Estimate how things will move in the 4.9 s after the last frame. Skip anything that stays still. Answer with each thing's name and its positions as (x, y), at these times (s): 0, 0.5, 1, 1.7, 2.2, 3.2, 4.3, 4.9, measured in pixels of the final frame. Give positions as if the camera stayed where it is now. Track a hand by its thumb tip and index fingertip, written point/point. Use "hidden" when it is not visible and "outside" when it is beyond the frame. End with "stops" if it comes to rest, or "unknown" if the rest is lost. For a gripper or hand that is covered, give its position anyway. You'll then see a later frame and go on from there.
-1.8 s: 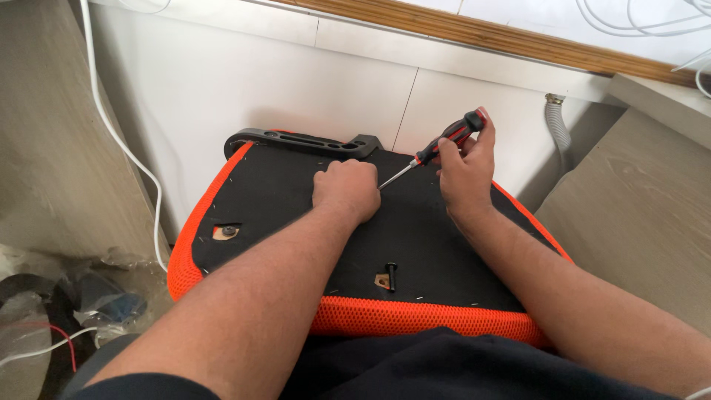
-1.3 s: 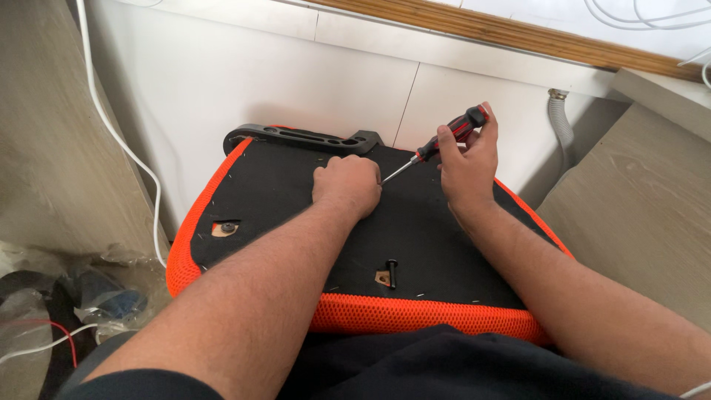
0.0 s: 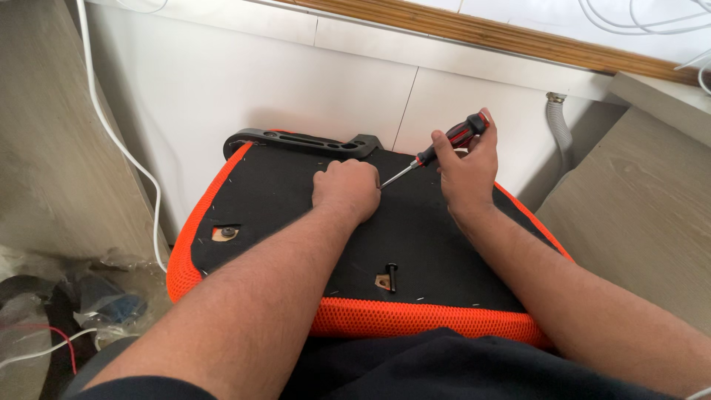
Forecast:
right hand: (436, 135)/(483, 112) (440, 133)/(482, 113) (445, 135)/(495, 106) (443, 137)/(486, 113) (442, 135)/(482, 107) (455, 141)/(484, 109) (444, 134)/(482, 112) (450, 136)/(483, 116)

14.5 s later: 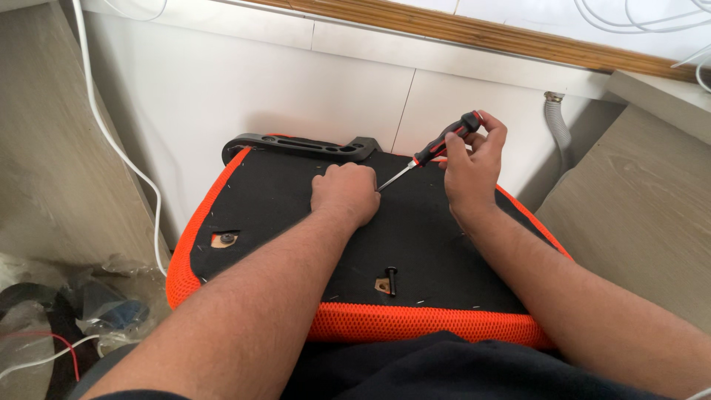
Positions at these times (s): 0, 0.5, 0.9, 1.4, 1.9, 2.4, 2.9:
red and black screwdriver: (432, 150) (432, 148) (437, 154) (441, 135) (440, 134) (440, 145) (437, 140)
left hand: (374, 197)/(369, 193) (375, 194)/(366, 190) (379, 195)/(367, 185) (386, 189)/(378, 181) stops
right hand: (452, 133)/(478, 112) (445, 138)/(476, 109) (448, 139)/(482, 117) (446, 113)/(479, 94) (438, 122)/(481, 103) (448, 128)/(482, 112) (439, 122)/(473, 104)

